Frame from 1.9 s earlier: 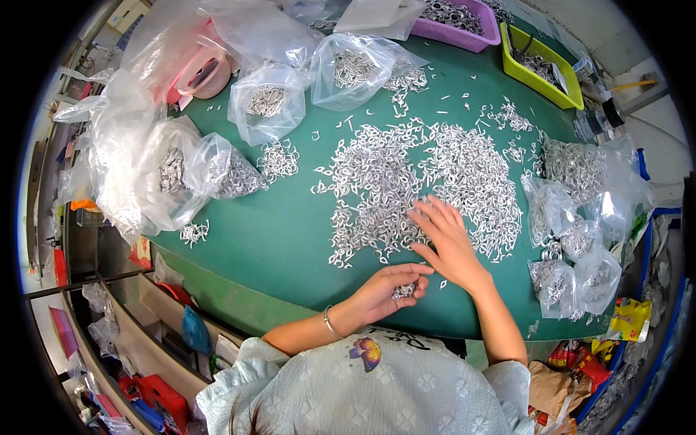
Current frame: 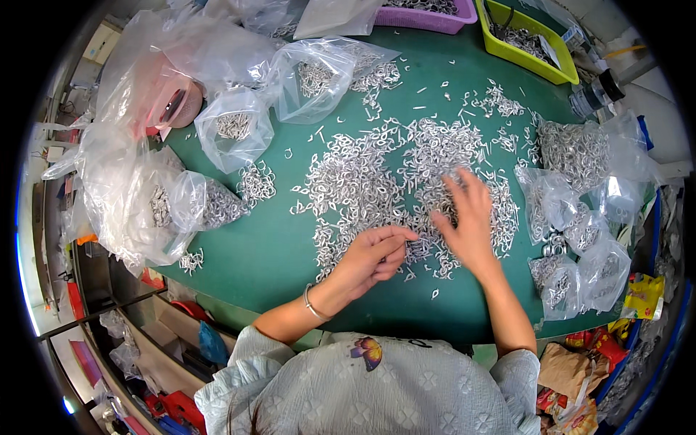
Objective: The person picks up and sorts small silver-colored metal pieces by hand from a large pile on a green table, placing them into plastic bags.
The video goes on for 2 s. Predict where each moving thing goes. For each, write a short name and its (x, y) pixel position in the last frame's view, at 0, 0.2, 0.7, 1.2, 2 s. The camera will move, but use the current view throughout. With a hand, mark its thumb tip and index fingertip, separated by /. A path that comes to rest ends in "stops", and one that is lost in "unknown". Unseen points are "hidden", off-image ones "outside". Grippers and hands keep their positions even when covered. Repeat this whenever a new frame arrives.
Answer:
small diamond-shaped silver piece: (435, 294) (435, 294) (435, 294) (435, 294) (474, 249)
left hand: (402, 241)/(417, 241) (403, 259)/(416, 261) (417, 271)/(430, 269) (422, 278)/(436, 275) (432, 285)/(447, 281)
right hand: (431, 215)/(448, 177) (415, 261)/(419, 225) (481, 188)/(486, 178) (459, 260)/(460, 248) (470, 254)/(475, 243)

